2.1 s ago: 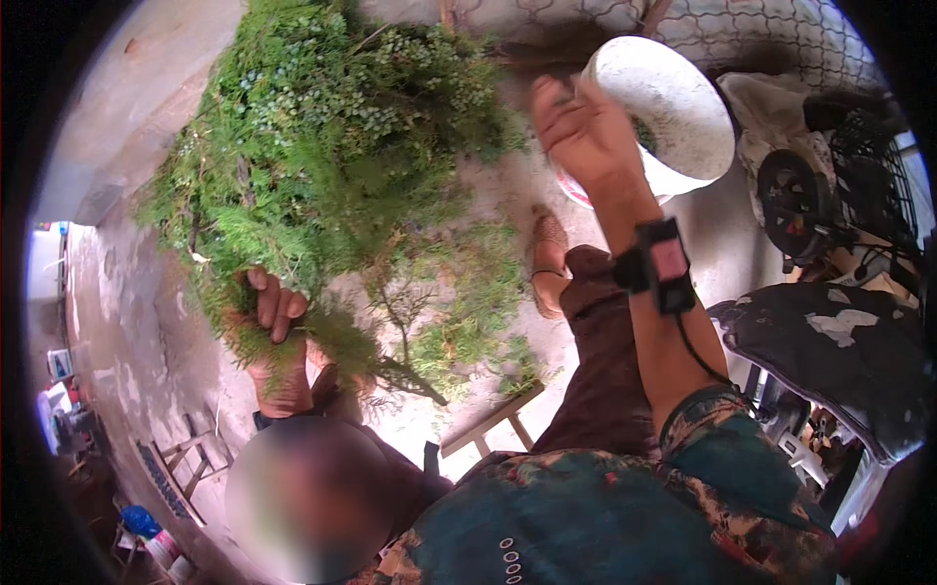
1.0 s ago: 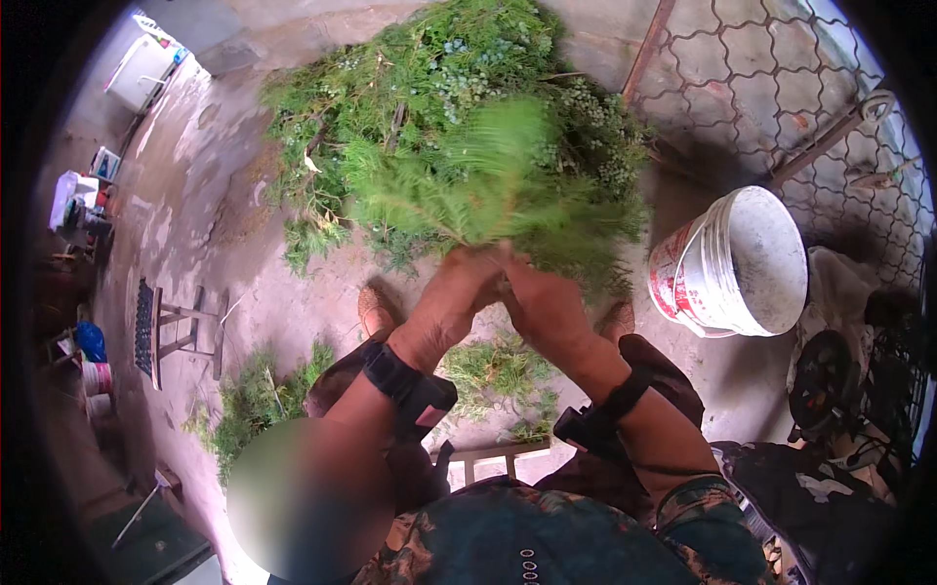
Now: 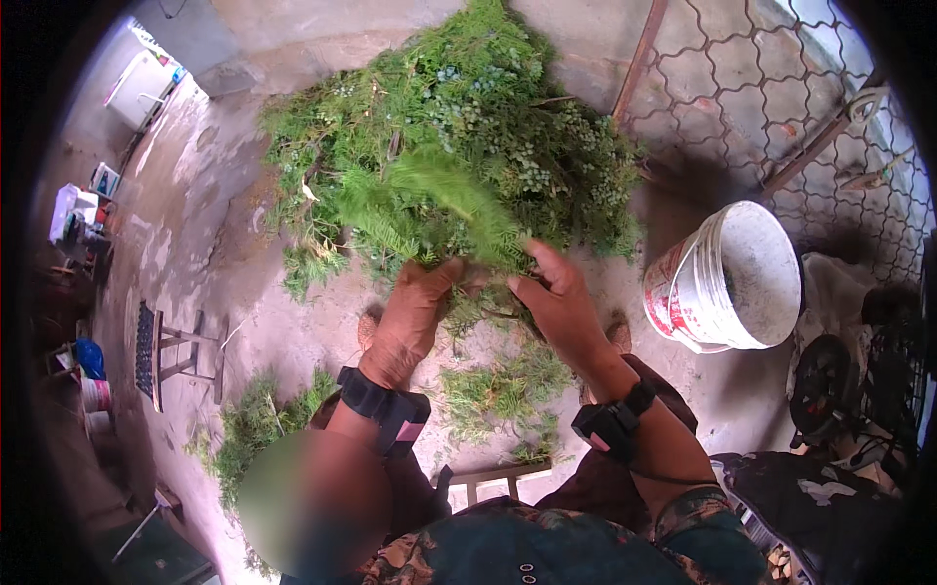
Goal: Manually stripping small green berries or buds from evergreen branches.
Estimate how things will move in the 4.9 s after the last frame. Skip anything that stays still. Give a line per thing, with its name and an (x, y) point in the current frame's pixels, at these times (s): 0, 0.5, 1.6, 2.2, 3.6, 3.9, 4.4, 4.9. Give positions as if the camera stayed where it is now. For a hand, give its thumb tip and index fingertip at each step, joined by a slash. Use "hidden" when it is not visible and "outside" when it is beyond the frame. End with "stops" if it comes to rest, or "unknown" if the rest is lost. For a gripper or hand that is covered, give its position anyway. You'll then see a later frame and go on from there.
green evergreen branch with brown stem: (447, 219) (436, 233) (518, 248) (532, 240) hidden hidden hidden hidden
left hand: (455, 263)/(463, 256) (457, 285)/(464, 250) (503, 310)/(515, 302) (508, 296)/(523, 289) (215, 402)/(212, 390) (381, 269)/(383, 250) (472, 315)/(475, 312) (474, 312)/(470, 309)
right hand: (515, 282)/(514, 244) (533, 287)/(513, 259) (518, 301)/(514, 277) (524, 286)/(528, 267) (574, 217)/(565, 213) (617, 223)/(604, 221) (669, 271)/(654, 268) (688, 260)/(683, 269)

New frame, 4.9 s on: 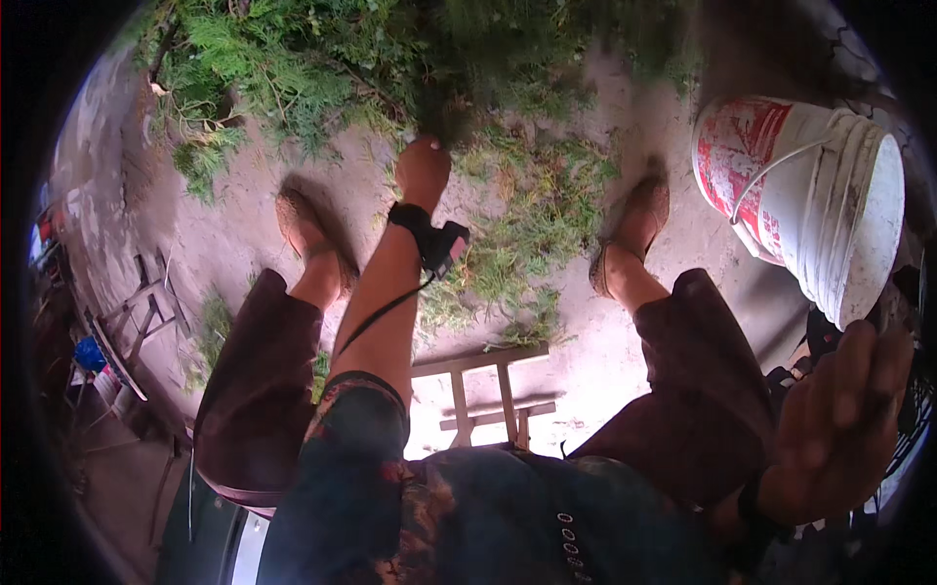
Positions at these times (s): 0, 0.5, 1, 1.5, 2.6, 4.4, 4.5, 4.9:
handful of small green berries: hidden hidden hidden (728, 347) (763, 318) (792, 370) (794, 369) hidden
left hand: (439, 149)/(432, 145) (740, 286)/(751, 258) (414, 215)/(409, 207) (431, 211)/(430, 205) (402, 95)/(391, 85) (424, 149)/(430, 131) (428, 151)/(433, 133) (412, 138)/(408, 132)
right hand: (893, 381)/(878, 391) (759, 261)/(696, 233) (754, 306)/(719, 317) (780, 305)/(740, 308) (792, 243)/(760, 267) (834, 295)/(813, 320) (841, 292)/(820, 316) (848, 276)/(829, 307)

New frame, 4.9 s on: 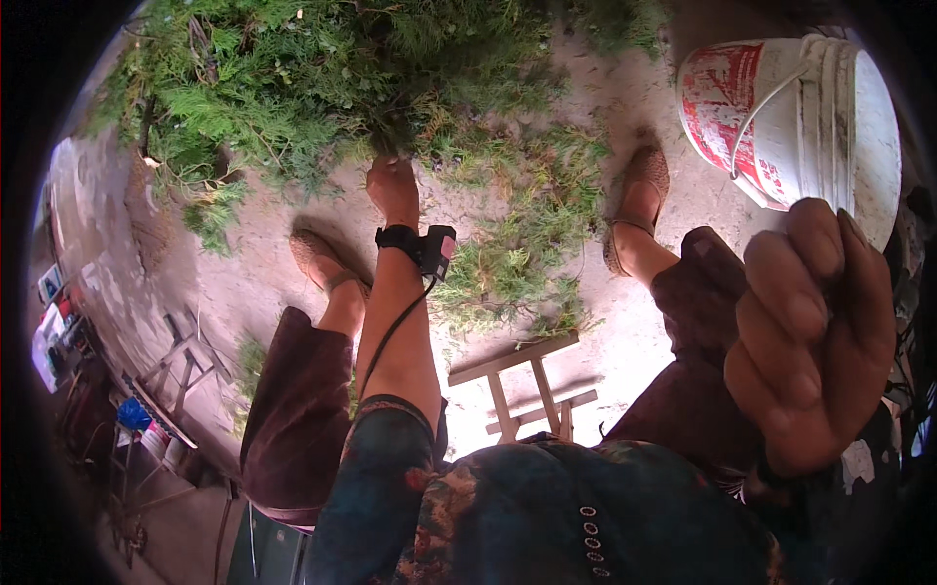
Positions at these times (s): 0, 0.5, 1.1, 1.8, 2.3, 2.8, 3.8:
evergreen branch with blue-green berries: hidden hidden hidden hidden (411, 46) outside (171, 120)
handful of small green berries: hidden hidden hidden (766, 354) (711, 396) (855, 163) hidden
left hand: (396, 163)/(391, 157) (396, 155)/(394, 160) (721, 345)/(773, 304) (423, 118)/(400, 105) (367, 95)/(368, 115) (219, 250)/(217, 304) (287, 384)/(312, 403)
right hand: (836, 214)/(815, 255) (838, 226)/(823, 293) (768, 238)/(714, 248) (795, 257)/(759, 314) (766, 308)/(710, 357) (894, 147)/(880, 127) (447, 332)/(420, 167)

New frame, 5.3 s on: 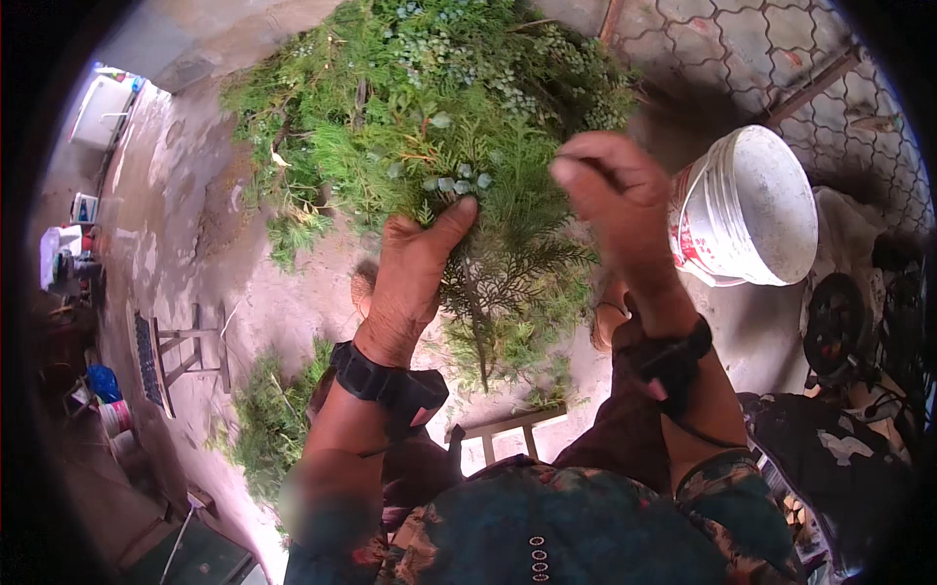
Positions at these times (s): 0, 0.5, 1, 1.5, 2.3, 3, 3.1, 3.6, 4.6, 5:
evergreen branch with blue-green berries: (461, 205) (476, 219) (479, 210) (474, 212) (454, 208) (457, 215) (458, 216) (473, 221) (456, 221) (466, 223)
handful of small green berries: hidden hidden hidden hidden hidden (638, 140) (603, 163) (600, 177) (590, 211) (595, 199)
left hand: (471, 208)/(473, 198) (478, 222)/(481, 209) (482, 226)/(481, 219) (479, 229)/(479, 218) (468, 222)/(460, 207) (456, 232)/(450, 219) (453, 235)/(446, 219) (473, 244)/(464, 225) (444, 240)/(431, 211) (458, 246)/(447, 216)
right hand: (560, 171)/(562, 150) (540, 192)/(532, 186) (560, 169)/(555, 173) (528, 206)/(531, 182) (540, 192)/(521, 183) (654, 122)/(631, 122) (623, 129)/(601, 140) (553, 147)/(543, 165) (577, 157)/(549, 190) (583, 150)/(573, 161)

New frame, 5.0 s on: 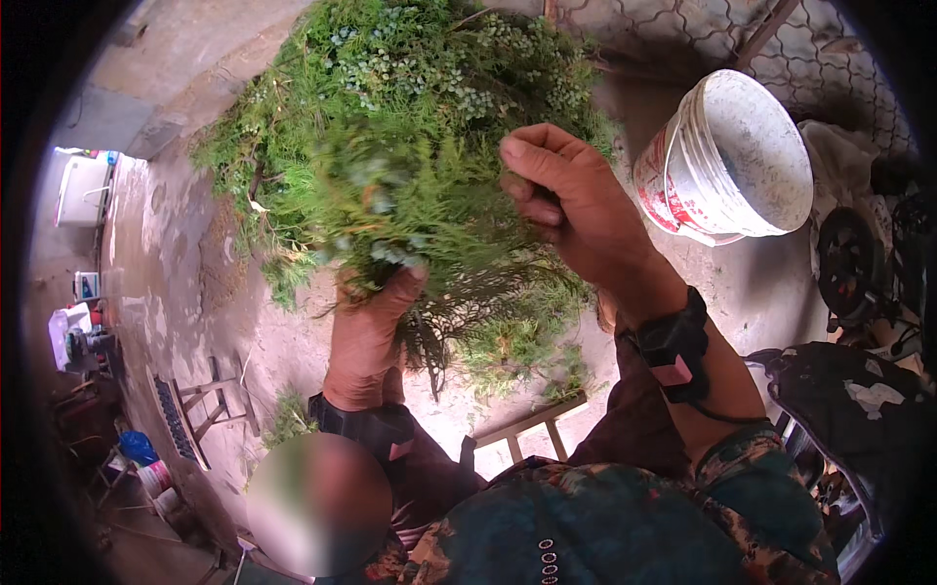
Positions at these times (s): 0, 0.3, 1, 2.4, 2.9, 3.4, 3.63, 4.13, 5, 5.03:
evergreen branch with blue-green berries: (422, 246) (411, 243) (419, 248) (423, 264) (423, 265) (424, 261) (416, 264) (425, 257) (440, 261) (440, 261)
handful of small green berries: (542, 193) (602, 122) hidden (483, 230) (478, 247) (457, 240) (452, 244) (492, 198) (549, 169) (545, 172)
left hand: (418, 271)/(402, 242) (412, 255)/(409, 241) (431, 254)/(436, 239) (426, 253)/(430, 237) (429, 255)/(436, 240) (447, 272)/(450, 258) (444, 272)/(450, 262) (421, 254)/(428, 257) (424, 250)/(434, 249) (427, 251)/(437, 251)
right hand: (516, 145)/(510, 158) (598, 87)/(581, 96) (435, 231)/(433, 221) (452, 198)/(453, 211) (441, 213)/(451, 221) (428, 250)/(426, 229) (432, 259)/(427, 232) (490, 153)/(479, 183) (540, 126)/(505, 139) (542, 128)/(504, 138)

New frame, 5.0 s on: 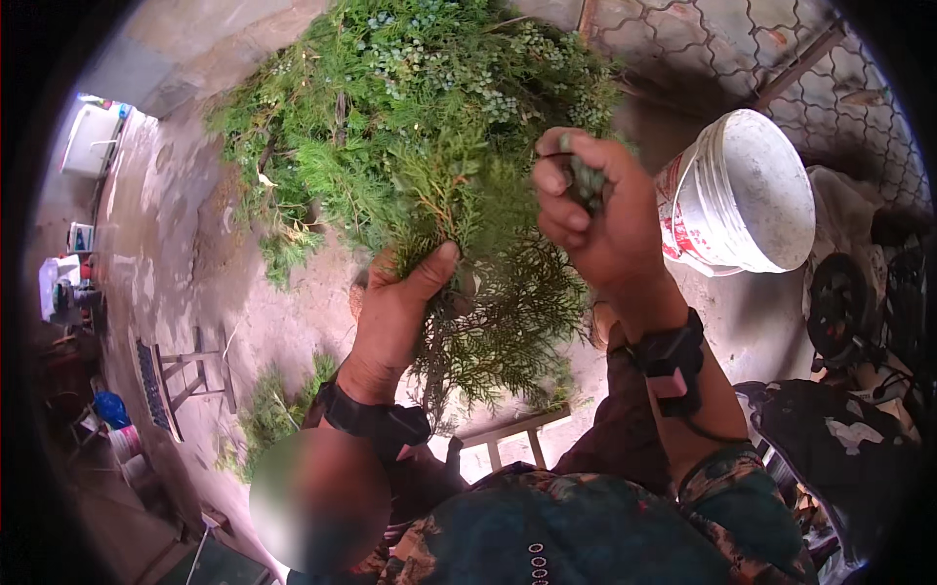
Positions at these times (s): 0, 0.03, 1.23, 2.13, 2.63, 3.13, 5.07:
evergreen branch with blue-green berries: (461, 256) (462, 256) (473, 255) (482, 254) (488, 263) (490, 271) (466, 275)
handful of small green berries: (584, 181) (580, 184) (570, 190) (628, 168) hidden hidden hidden
left hand: (448, 242)/(457, 244) (451, 244)/(459, 246) (465, 249)/(467, 252) (466, 252)/(467, 248) (462, 250)/(459, 242) (483, 257)/(489, 262) (465, 245)/(472, 240)
right hand: (582, 139)/(546, 146) (583, 141)/(545, 145) (570, 148)/(545, 162) (640, 132)/(620, 139) (733, 150)/(733, 152) (518, 220)/(499, 184) (522, 196)/(518, 210)

